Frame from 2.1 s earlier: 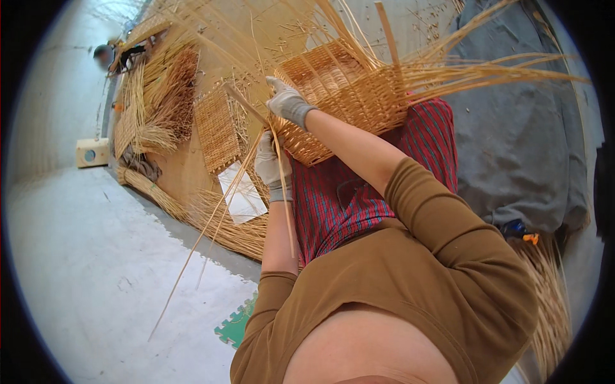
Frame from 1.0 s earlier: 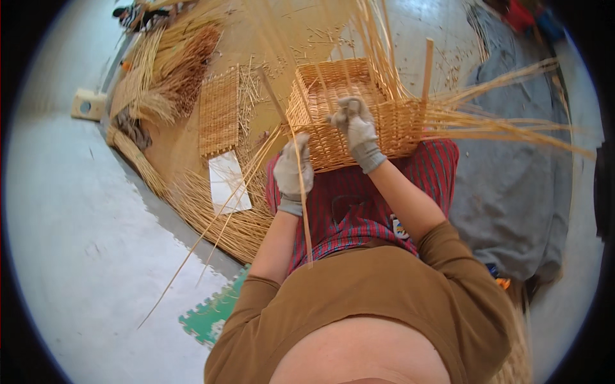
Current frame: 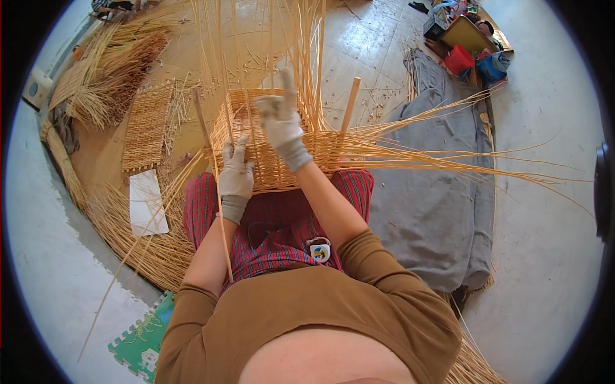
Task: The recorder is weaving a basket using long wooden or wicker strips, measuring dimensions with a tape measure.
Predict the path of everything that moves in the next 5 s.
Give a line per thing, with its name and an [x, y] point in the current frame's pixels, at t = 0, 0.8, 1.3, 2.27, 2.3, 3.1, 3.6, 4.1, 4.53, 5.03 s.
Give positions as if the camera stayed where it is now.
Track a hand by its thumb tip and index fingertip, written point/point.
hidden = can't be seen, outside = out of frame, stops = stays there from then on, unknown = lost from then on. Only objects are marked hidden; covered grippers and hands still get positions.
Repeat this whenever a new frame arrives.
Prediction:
left hand: [250, 164]/[242, 138] [313, 155]/[327, 127] [212, 163]/[207, 161] [222, 152]/[221, 143] [222, 151]/[221, 144] [253, 151]/[254, 114] [262, 157]/[262, 129] [292, 152]/[304, 123] [254, 176]/[250, 166] [216, 175]/[215, 168]
right hand: [264, 111]/[284, 80] [349, 102]/[351, 94] [279, 156]/[278, 144] [240, 113]/[233, 95] [240, 107]/[232, 91] [272, 96]/[265, 102] [274, 97]/[277, 76] [328, 102]/[330, 81] [233, 216]/[238, 215] outside

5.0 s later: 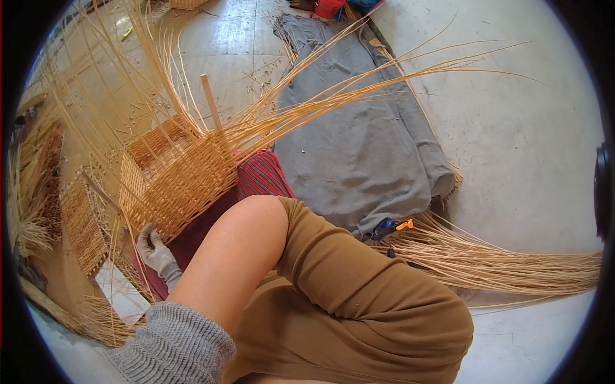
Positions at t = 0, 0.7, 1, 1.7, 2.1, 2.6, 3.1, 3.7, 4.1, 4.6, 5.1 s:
rectangular wicker basket: [178, 176] [171, 177] [162, 181] [162, 182] [167, 179] [173, 175] [180, 190] [176, 190] [180, 189] [173, 194] [184, 188]
left hand: [151, 232]/[147, 227] [139, 212]/[124, 210] [150, 222]/[130, 214] [190, 184]/[171, 156] [185, 184]/[171, 161] [156, 201]/[152, 184] [149, 226]/[134, 219] [149, 215]/[139, 211] [147, 217]/[138, 221] [185, 202]/[172, 182] [136, 223]/[136, 225]

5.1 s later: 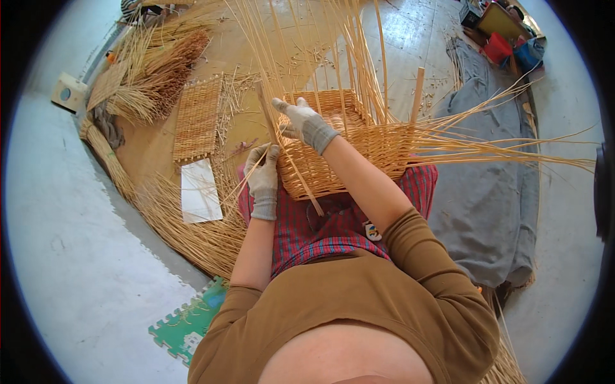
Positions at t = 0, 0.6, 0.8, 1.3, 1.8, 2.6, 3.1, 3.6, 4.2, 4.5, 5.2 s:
left hand: [274, 146]/[272, 147] [283, 157]/[272, 149] [283, 159]/[273, 150] [329, 163]/[315, 132] [278, 148]/[274, 139] [294, 140]/[284, 134] [286, 161]/[274, 150] [335, 177]/[330, 179] [277, 153]/[262, 143] [277, 155]/[265, 151] [297, 192]/[287, 180]
right hand: [279, 101]/[294, 99] [305, 113]/[299, 104] [312, 124]/[304, 124] [324, 105]/[314, 94] [272, 182]/[261, 171] [310, 116]/[306, 104] [396, 159]/[385, 143] [346, 217]/[333, 210] [322, 189]/[321, 179] [327, 203]/[328, 196] [333, 216]/[329, 204]

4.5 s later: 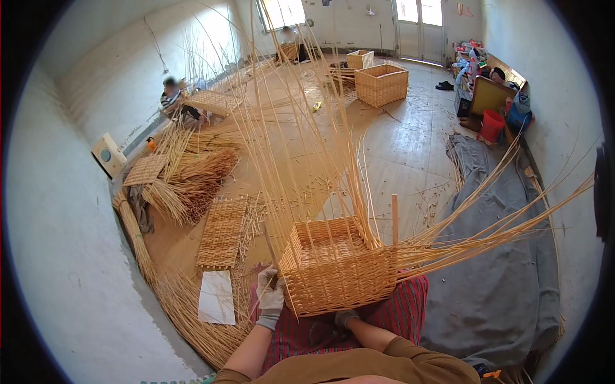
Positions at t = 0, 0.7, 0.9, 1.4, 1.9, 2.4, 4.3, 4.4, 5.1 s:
blue and white tape measure: hidden hidden [342, 324] [371, 277] [403, 207] [408, 202] [382, 242] [382, 242] [395, 221]
left hand: [285, 277]/[275, 273] [302, 308]/[294, 298] [325, 320]/[325, 316] [346, 291]/[347, 291] [256, 226]/[257, 230] [254, 226]/[253, 221] [269, 258]/[272, 250] [270, 258]/[272, 251] [276, 248]/[257, 215]
right hand: [336, 319]/[338, 314] [339, 331]/[336, 320] [335, 331]/[334, 309] [362, 306]/[354, 272] [399, 202]/[406, 202] [398, 197]/[393, 192] [376, 223]/[371, 226] [376, 223]/[372, 227] [397, 213]/[398, 208]

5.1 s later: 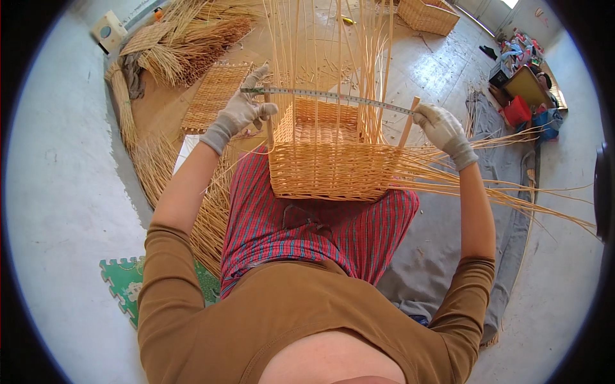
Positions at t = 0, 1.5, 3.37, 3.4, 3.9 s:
rectangular wicker basket: [327, 154] [327, 154] [343, 171] [344, 173] [333, 145]
blue and white tape measure: [421, 115] [428, 114] [433, 236] [429, 232] [425, 191]
right hand: [416, 116]/[418, 113] [427, 113]/[425, 115] [450, 243]/[444, 233] [448, 238]/[442, 227] [442, 183]/[432, 179]

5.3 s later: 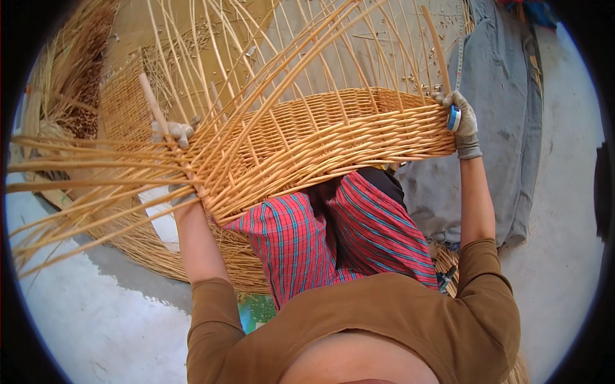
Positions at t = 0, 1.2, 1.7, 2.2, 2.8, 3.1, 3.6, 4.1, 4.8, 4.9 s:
rectangular wicker basket: [322, 144] [319, 136] [319, 136] [327, 139] [446, 312] [406, 180] [364, 161] [348, 159] [330, 146] [330, 146]
blue and white tape measure: [453, 118] [447, 166] [492, 161] [414, 71] [493, 130] [450, 131] [440, 119] [423, 168] [394, 39] [399, 29]
left hand: [154, 132]/[174, 135] [232, 216]/[229, 207] [156, 178]/[138, 169] [60, 92]/[72, 84] outside/[242, 374] [258, 318]/[258, 306] [243, 315]/[238, 300] [236, 293]/[217, 291] [102, 101]/[83, 81] [99, 108]/[87, 86]
right hand: [455, 93]/[447, 103] [458, 146]/[456, 144] [499, 147]/[491, 147] [419, 52]/[410, 61] [516, 123]/[502, 115] [474, 116]/[459, 110] [463, 104]/[446, 103] [446, 152]/[432, 148] [402, 60]/[394, 58] [407, 47]/[397, 44]

